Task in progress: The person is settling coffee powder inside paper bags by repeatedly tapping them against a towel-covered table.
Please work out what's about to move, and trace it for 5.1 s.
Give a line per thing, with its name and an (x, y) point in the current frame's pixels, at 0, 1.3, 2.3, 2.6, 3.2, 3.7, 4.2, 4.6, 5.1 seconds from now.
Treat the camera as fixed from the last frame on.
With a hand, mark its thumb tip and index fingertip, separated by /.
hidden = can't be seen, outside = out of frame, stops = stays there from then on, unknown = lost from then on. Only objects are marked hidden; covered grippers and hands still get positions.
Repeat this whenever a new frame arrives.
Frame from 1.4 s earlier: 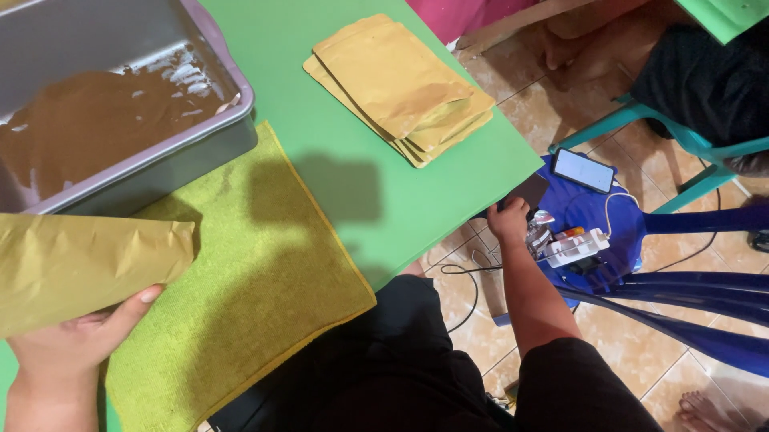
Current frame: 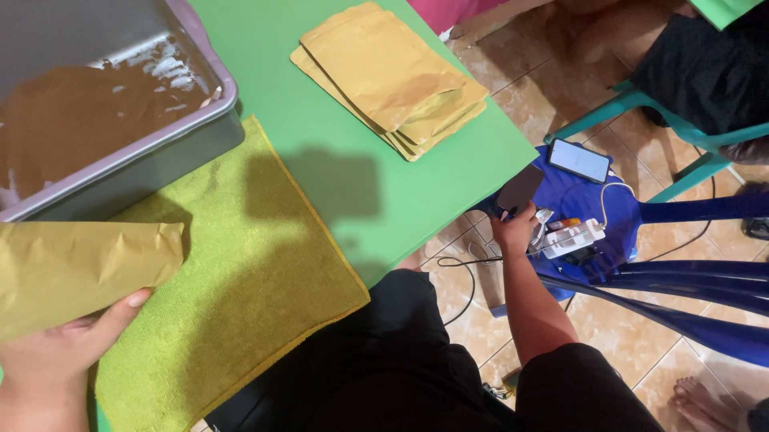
open yellow paper pouch: (84, 271) (107, 275) (97, 206) (90, 212) (28, 256) (97, 210) (150, 218) (146, 201) (87, 248)
left hand: (141, 296)/(89, 255) (125, 306)/(90, 241) (170, 279)/(122, 288) (168, 274)/(129, 233) (128, 302)/(51, 238) (146, 292)/(106, 221) (182, 293)/(137, 236) (183, 285)/(147, 236) (157, 294)/(91, 234)
right hand: (494, 216)/(531, 200) (546, 173)/(566, 179) (368, 311)/(376, 290) (372, 306)/(376, 292) (378, 298)/(371, 284) (378, 294)/(372, 281) stops

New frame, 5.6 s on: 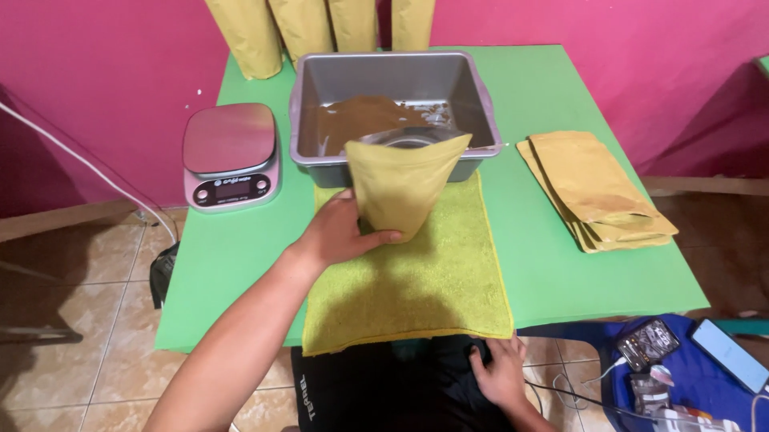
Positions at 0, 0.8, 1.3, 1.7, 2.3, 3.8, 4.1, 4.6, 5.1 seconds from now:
open yellow paper pouch: (404, 182) (377, 170) (361, 163) (361, 170) (362, 174) (373, 168) (398, 174) (386, 171) (376, 166)
left hand: (398, 238)/(381, 203) (388, 235)/(373, 208) (376, 236)/(348, 231) (371, 239)/(331, 238) (371, 241)/(338, 237) (393, 226)/(376, 187) (395, 230)/(375, 202) (393, 228)/(364, 212) (394, 227)/(379, 198)
right hand: (475, 349)/(475, 336) (474, 352)/(477, 339) (531, 340)/(542, 325) (602, 346)/(625, 353) (566, 353)/(582, 343) (488, 354)/(488, 342) stops

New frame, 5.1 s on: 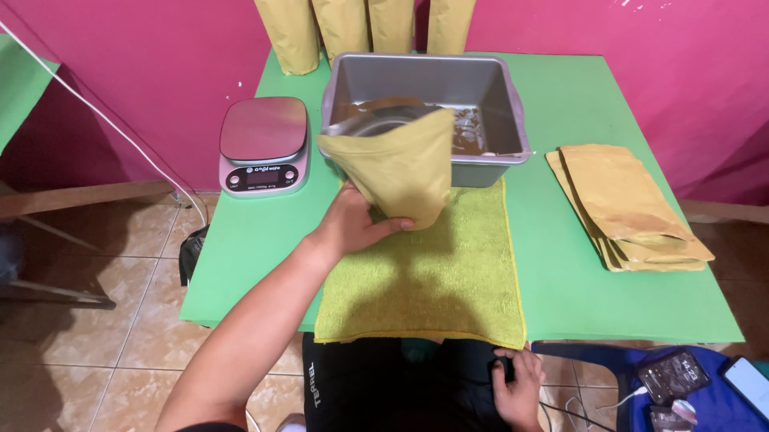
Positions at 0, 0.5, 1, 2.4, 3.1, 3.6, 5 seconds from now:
open yellow paper pouch: (399, 166) (413, 171) (427, 179) (391, 172) (377, 176) (383, 163) (420, 184)
left hand: (411, 226)/(399, 197) (414, 230)/(400, 202) (417, 236)/(399, 214) (399, 233)/(381, 215) (394, 237)/(382, 219) (389, 233)/(360, 228) (411, 237)/(401, 201)
right hand: (498, 363)/(496, 353) (498, 364)/(496, 353) (497, 363)/(496, 353) (497, 364)/(502, 360) (500, 364)/(501, 357) (500, 364)/(498, 358) (520, 351)/(528, 349)

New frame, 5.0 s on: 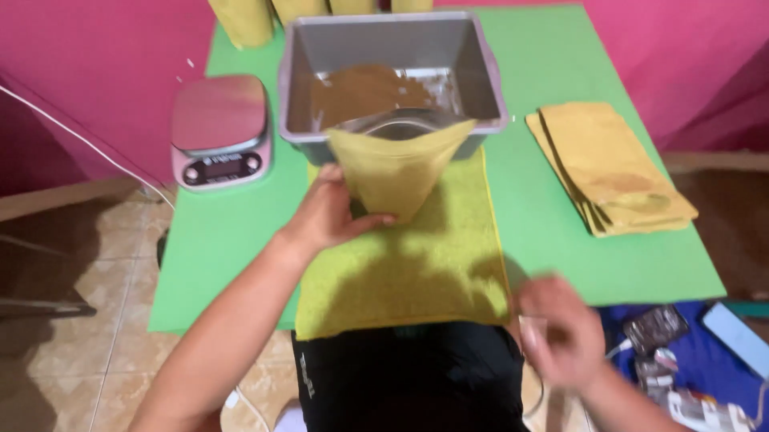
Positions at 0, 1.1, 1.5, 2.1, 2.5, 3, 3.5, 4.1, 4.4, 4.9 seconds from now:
open yellow paper pouch: (398, 166) (404, 166) (409, 159) (408, 164) (408, 166) (417, 164) (414, 164) (408, 162) (418, 158) (431, 150)
left hand: (392, 222)/(379, 185) (377, 226)/(358, 173) (379, 224)/(363, 176) (384, 223)/(361, 186) (394, 227)/(367, 200) (388, 217)/(370, 190) (388, 229)/(362, 182) (385, 231)/(364, 175) stops
right hand: (513, 329)/(520, 327) (411, 221)/(408, 188) (409, 212)/(405, 183) (407, 214)/(404, 185) (407, 234)/(399, 183) (408, 226)/(403, 176) (407, 228)/(404, 182) (402, 227)/(397, 186) (408, 226)/(403, 189) (403, 222)/(402, 185)

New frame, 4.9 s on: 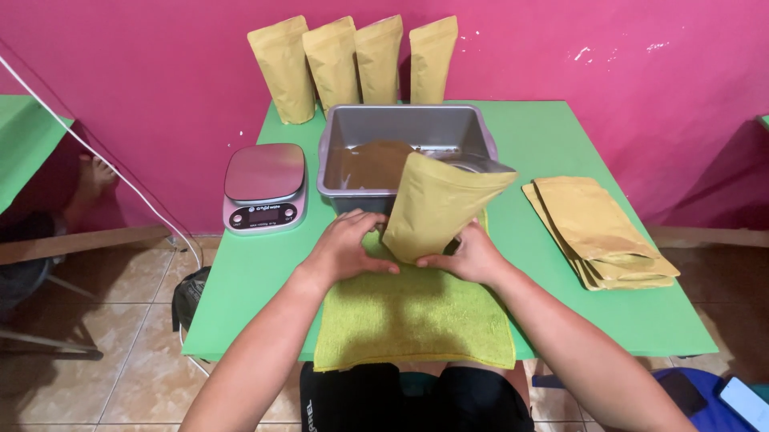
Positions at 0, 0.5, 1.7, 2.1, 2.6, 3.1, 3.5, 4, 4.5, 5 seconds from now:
open yellow paper pouch: (440, 206) (423, 212) (434, 212) (426, 217) (437, 210) (427, 212) (432, 211) (423, 212) (400, 213) (401, 215)
left hand: (399, 275)/(383, 226) (399, 273)/(382, 227) (396, 273)/(381, 230) (403, 272)/(384, 235) (402, 268)/(381, 238) (400, 265)/(379, 240) (398, 265)/(378, 241) (397, 257)/(377, 239) (384, 244)/(370, 240) (375, 245)/(364, 247)
right hand: (414, 267)/(414, 234) (415, 268)/(415, 237) (417, 270)/(415, 239) (417, 272)/(415, 239) (417, 268)/(416, 238) (416, 267)/(417, 236) (415, 268)/(415, 238) (417, 268)/(416, 239) (416, 275)/(419, 232) (415, 273)/(428, 219)

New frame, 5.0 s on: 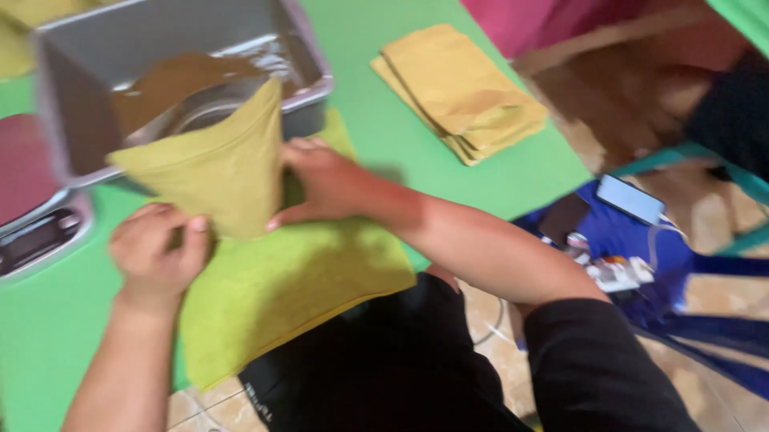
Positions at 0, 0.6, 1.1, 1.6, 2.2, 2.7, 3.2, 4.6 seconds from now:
open yellow paper pouch: (219, 166) (211, 164) (238, 146) (232, 157) (296, 166) (257, 154) (259, 140) (212, 179)
left hand: (201, 218)/(192, 225) (228, 241)/(231, 233) (217, 226)/(211, 211) (212, 226)/(130, 185) (248, 223)/(246, 206) (200, 224)/(172, 145) (238, 240)/(205, 167) (263, 240)/(227, 185)
right hand: (269, 231)/(259, 155) (270, 229)/(253, 116) (265, 225)/(256, 189) (260, 236)/(244, 194) (301, 188)/(294, 175) (298, 233)/(279, 185) (298, 212)/(299, 184) (553, 232)/(564, 225)

